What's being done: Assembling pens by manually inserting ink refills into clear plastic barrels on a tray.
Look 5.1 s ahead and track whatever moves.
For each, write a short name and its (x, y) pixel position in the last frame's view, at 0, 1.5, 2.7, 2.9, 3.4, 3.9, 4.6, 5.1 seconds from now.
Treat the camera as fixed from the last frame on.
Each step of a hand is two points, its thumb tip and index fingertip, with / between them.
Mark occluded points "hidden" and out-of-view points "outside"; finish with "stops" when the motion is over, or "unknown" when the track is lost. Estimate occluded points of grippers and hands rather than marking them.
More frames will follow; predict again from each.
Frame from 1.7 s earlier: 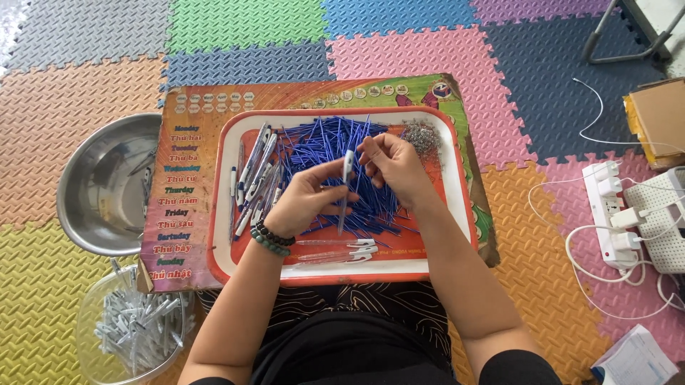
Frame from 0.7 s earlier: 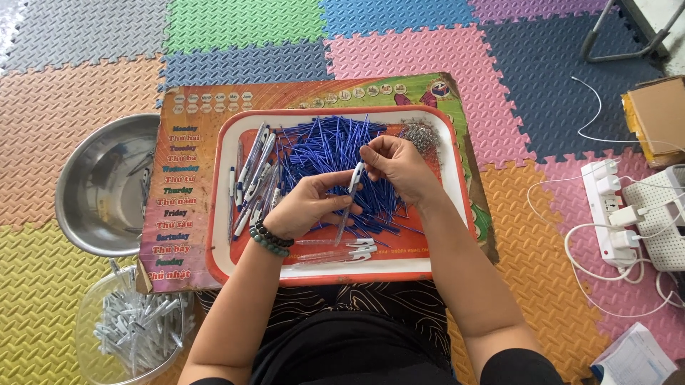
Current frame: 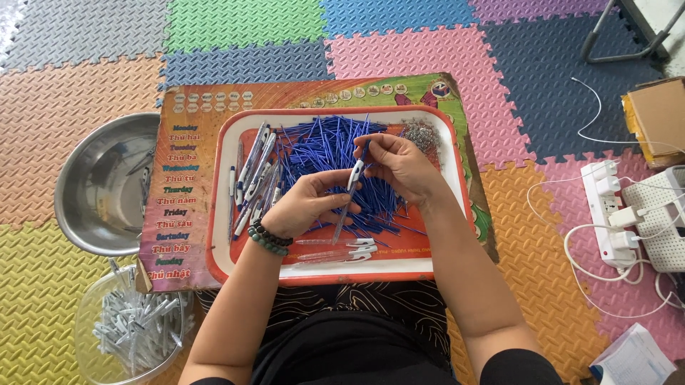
clear pen barrel with white clip: (348, 200) (333, 201) (335, 233) stops
clear pen barrel with white clip: hidden hidden hidden hidden hidden (258, 158) (341, 171) (340, 186)
blue ink refill: (365, 151) hidden (436, 115) (440, 117) (452, 110) (414, 118) (390, 133) (384, 138)
left hand: (347, 200)/(354, 172) (332, 182)/(343, 165) (346, 230)/(351, 211) (347, 244)/(349, 229) (323, 175)/(322, 167) (264, 163)/(262, 155) (312, 193)/(324, 140) (338, 185)/(336, 152)
right hand: (370, 141)/(359, 141) (357, 148)/(340, 150) (421, 117)/(422, 119) (432, 115)/(431, 121) (449, 108)/(443, 114) (401, 125)/(402, 124) (374, 144)/(373, 144) (358, 150)/(360, 149)

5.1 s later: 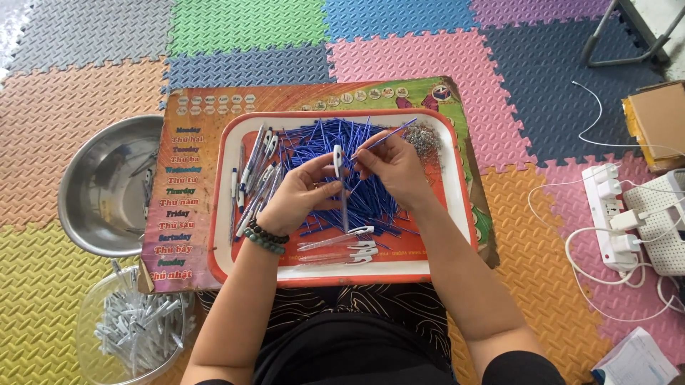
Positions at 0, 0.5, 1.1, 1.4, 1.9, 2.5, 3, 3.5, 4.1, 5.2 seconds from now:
clear pen barrel with white clip: (341, 186) (342, 183) (342, 183) (338, 183) (346, 193) (349, 204) (349, 205) (346, 206) (346, 207) (304, 192)
blue ink refill: (385, 138) (375, 154) (373, 154) (381, 144) (369, 151) (363, 157) (361, 159) (361, 158) (362, 154) hidden
left hand: (339, 185)/(337, 152) (338, 181)/(331, 149) (340, 179)/(330, 151) (337, 179)/(331, 152) (347, 196)/(349, 163) (346, 207)/(353, 175) (345, 206)/(353, 179) (343, 206)/(351, 176) (341, 206)/(350, 178) (313, 171)/(327, 162)
right hand: (359, 151)/(361, 149) (341, 168)/(348, 162) (340, 169)/(346, 164) (348, 162)/(354, 140) (366, 143)/(368, 153) (364, 151)/(357, 152) (359, 155)/(358, 157) (360, 155)/(361, 154) (363, 150)/(358, 145) (367, 148)/(364, 133)

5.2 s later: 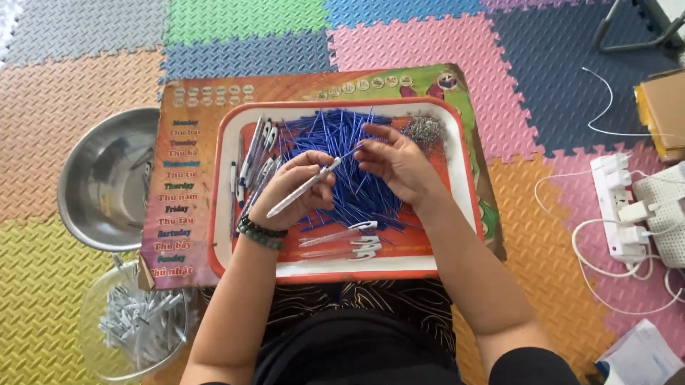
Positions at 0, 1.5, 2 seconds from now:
clear pen barrel with white clip: (304, 187) (333, 227) (333, 227)
blue ink refill: hidden (447, 96) (423, 100)
left hand: (313, 166)/(328, 157) (275, 143)/(274, 127) (256, 158)/(249, 161)
right hand: (369, 142)/(366, 126) (436, 103)/(437, 111) (411, 114)/(415, 117)

